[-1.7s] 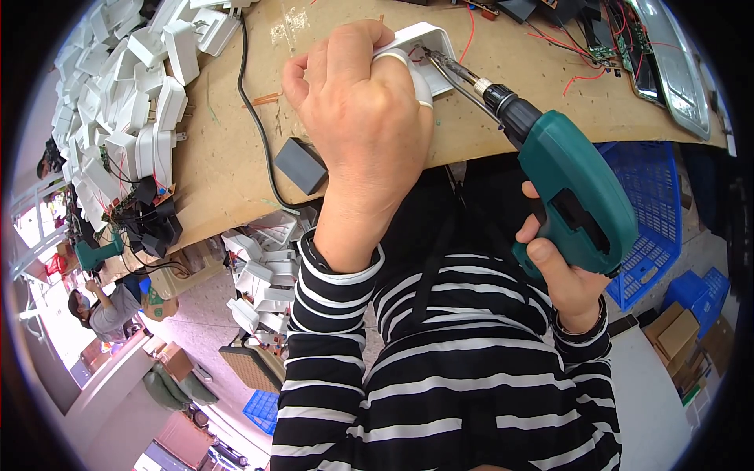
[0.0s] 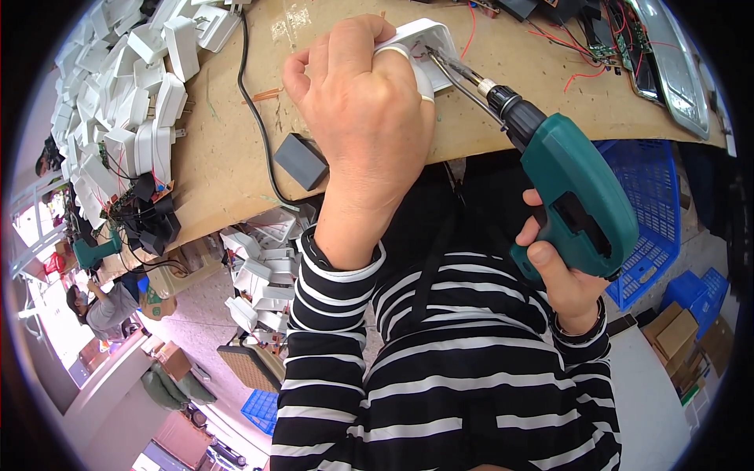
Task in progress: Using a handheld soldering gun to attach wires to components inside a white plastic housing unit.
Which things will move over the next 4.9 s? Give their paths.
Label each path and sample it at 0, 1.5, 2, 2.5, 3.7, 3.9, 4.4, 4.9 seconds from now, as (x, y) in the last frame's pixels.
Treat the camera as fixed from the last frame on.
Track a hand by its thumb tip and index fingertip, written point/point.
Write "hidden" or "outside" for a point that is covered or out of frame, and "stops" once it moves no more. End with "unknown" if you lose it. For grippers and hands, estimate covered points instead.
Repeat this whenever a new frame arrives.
green soldering gun: (574, 188) (628, 220) (629, 205) (630, 191) (644, 191) (655, 197) (698, 207) (701, 218)
white plastic housing: (421, 53) (397, 43) (56, 202) (79, 189) hidden hidden hidden hidden
black module with wired circuit board: (300, 160) (291, 164) (137, 238) hidden hidden hidden hidden hidden
white plastic housing: hidden hidden (173, 52) (173, 52) (367, 78) (353, 75) stops
left hand: (396, 63)/(392, 62) (406, 97)/(353, 27) (61, 213)/(61, 204) (76, 182)/(67, 201) (358, 84)/(342, 37) (344, 75)/(320, 13) unknown
right hand: (529, 249)/(553, 178) (585, 265)/(612, 192) (594, 247)/(615, 182) (598, 235)/(617, 167) (615, 235)/(630, 166) (625, 243)/(640, 171) (684, 249)/(681, 188) (687, 252)/(688, 201)

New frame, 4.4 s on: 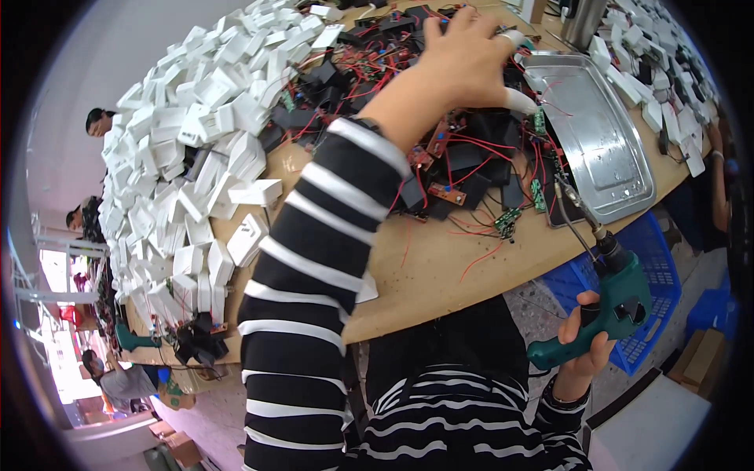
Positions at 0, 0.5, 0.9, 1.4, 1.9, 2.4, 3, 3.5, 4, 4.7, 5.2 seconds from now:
green soldering gun: (621, 294) (635, 295) (636, 305) (632, 296) (594, 296) (579, 310) (573, 316) (567, 313) (566, 319) (431, 278) (447, 279)
black module with wired circuit board: hidden (376, 114) (239, 79) (258, 261) (238, 275) (255, 279) (255, 279) (255, 279) (255, 277) (276, 304) (287, 318)
black module with wired circuit board: hidden hidden (268, 116) (290, 264) (283, 250) stops
left hand: (520, 112)/(513, 41) (378, 126)/(396, 93) (271, 77)/(263, 60) (261, 260)/(269, 234) (249, 283)/(242, 273) (273, 339)/(283, 319) (302, 331)/(305, 315) (281, 347)/(291, 329) (303, 326)/(303, 317) (353, 312)/(352, 305) (373, 311)/(369, 303)
right hand: (604, 337)/(603, 285) (620, 332)/(622, 286) (621, 343)/(620, 294) (613, 336)/(605, 289) (581, 345)/(567, 290) (566, 357)/(554, 300) (558, 364)/(550, 299) (556, 360)/(547, 295) (552, 367)/(542, 304) (435, 316)/(419, 257) (449, 310)/(433, 259)

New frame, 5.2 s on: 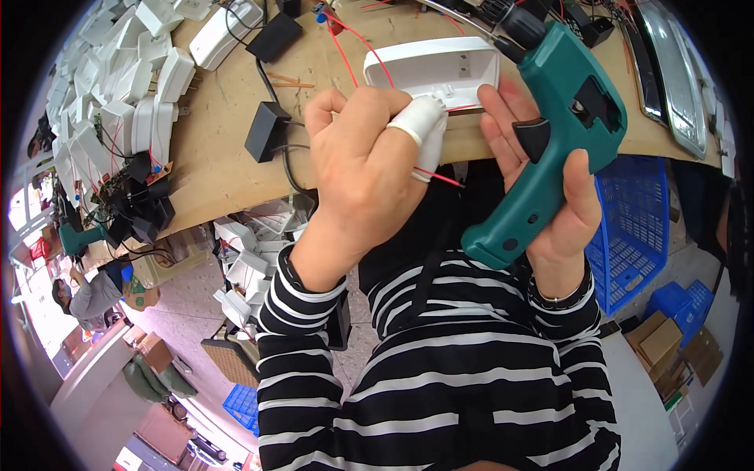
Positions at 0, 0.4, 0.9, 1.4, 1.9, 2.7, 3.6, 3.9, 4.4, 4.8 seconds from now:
green soldering gun: (571, 100) (635, 176) (644, 164) (601, 133) (636, 142) (585, 261) (579, 240) stops
white plastic housing: (431, 73) (440, 77) (440, 77) (440, 77) (440, 77) (457, 74) stops
black module with wired circuit board: (266, 131) (280, 138) (294, 140) (288, 143) stops
left hand: (424, 130)/(431, 109) (437, 114)/(438, 101) (449, 156)/(447, 136) (450, 166)/(448, 142) (445, 145)/(444, 131) (439, 94)/(435, 81) (446, 96)/(443, 82) stops
right hand: (592, 141)/(532, 74) (616, 242)/(594, 147) (562, 210)/(604, 131) (509, 177)/(553, 89) (554, 149)/(601, 102) (528, 293)/(546, 241) (521, 282)/(541, 227) (524, 277)/(545, 230) (520, 277)/(543, 243) (516, 276)/(541, 242)

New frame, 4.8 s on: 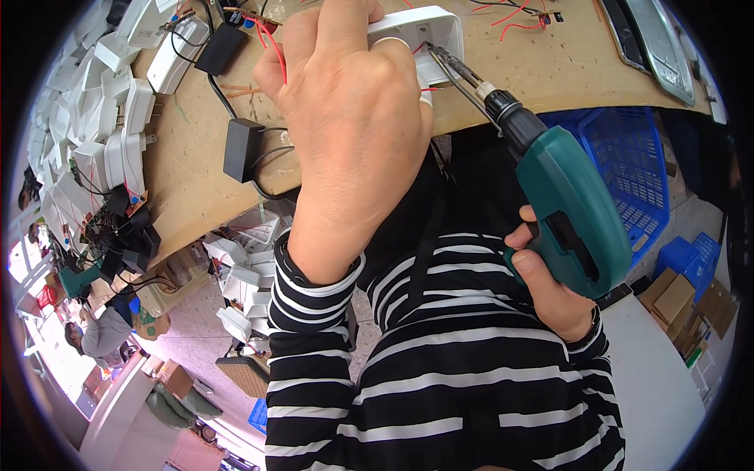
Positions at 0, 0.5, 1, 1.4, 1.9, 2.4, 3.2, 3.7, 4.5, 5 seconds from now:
green soldering gun: (571, 206) (576, 210) (574, 208) (589, 229) (614, 242) (617, 239) (617, 244) (586, 237) (573, 223) (572, 207)
white plastic housing: (408, 44) (408, 44) (407, 45) (408, 45) (400, 49) (390, 48) (390, 48) (403, 42) stops
left hand: (406, 70)/(396, 50) (410, 71)/(403, 48) (416, 73)/(407, 47) (419, 76)/(410, 50) (398, 105)/(389, 69) (400, 134)/(408, 112) (398, 92)/(398, 77) (411, 53)/(402, 39) stops
right hand: (511, 253)/(534, 213) (518, 266)/(538, 203) (515, 262)/(539, 204) (524, 288)/(547, 215) (542, 295)/(572, 220) (544, 290)/(577, 218) (546, 294)/(574, 223) (524, 284)/(542, 221) (514, 255)/(528, 227) (513, 245)/(526, 216)

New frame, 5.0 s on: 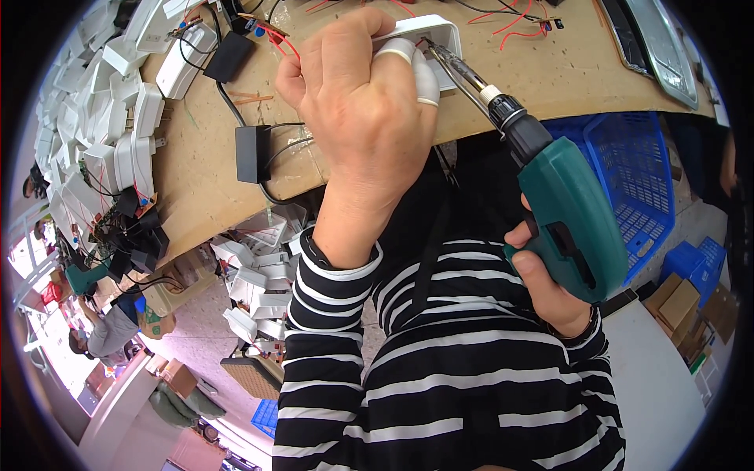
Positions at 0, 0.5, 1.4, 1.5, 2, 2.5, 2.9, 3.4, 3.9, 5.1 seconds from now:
green soldering gun: (571, 214) (570, 208) (573, 212) (576, 214) (572, 208) (578, 223) (603, 240) (615, 235) (641, 221) (643, 200)
white plastic housing: (409, 51) (410, 51) (412, 51) (412, 52) (412, 51) (415, 51) (417, 51) (409, 51) (102, 148) (76, 142)
black module with wired circuit board: (252, 153) (252, 153) (252, 153) (252, 153) (252, 153) (252, 153) (252, 153) (246, 158) (233, 164) hidden
right hand: (513, 251)/(527, 223) (513, 246)/(527, 225) (513, 251)/(529, 224) (515, 253)/(530, 229) (514, 249)/(529, 224) (523, 265)/(539, 210) (537, 282)/(564, 218) (556, 273)/(582, 207) (590, 251)/(621, 191) (597, 230)/(626, 172)

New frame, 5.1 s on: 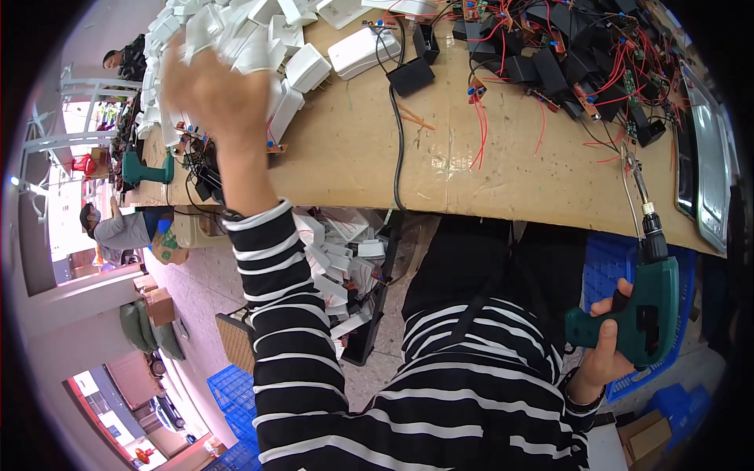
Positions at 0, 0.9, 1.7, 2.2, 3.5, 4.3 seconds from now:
green soldering gun: (649, 306) (651, 307) (653, 314) (653, 313) (605, 201) (638, 304)
white plastic housing: (364, 52) (302, 56) (535, 176) (529, 176) (532, 167) (530, 162)
black module with wired circuit board: (411, 77) outside hidden hidden hidden hidden
black module with wired circuit board: (484, 51) (484, 51) (484, 51) (484, 51) (391, 161) (389, 182)
left hand: (269, 35)/(225, 30) (277, 60)/(294, 53) (516, 183)/(528, 158) (459, 134)/(475, 123) (507, 209)/(514, 194) (519, 187)/(519, 183)
right hand: (611, 319)/(644, 284) (613, 319)/(646, 284) (616, 323)/(654, 290) (613, 323)/(653, 287) (600, 229)/(594, 173) (599, 331)/(617, 274)

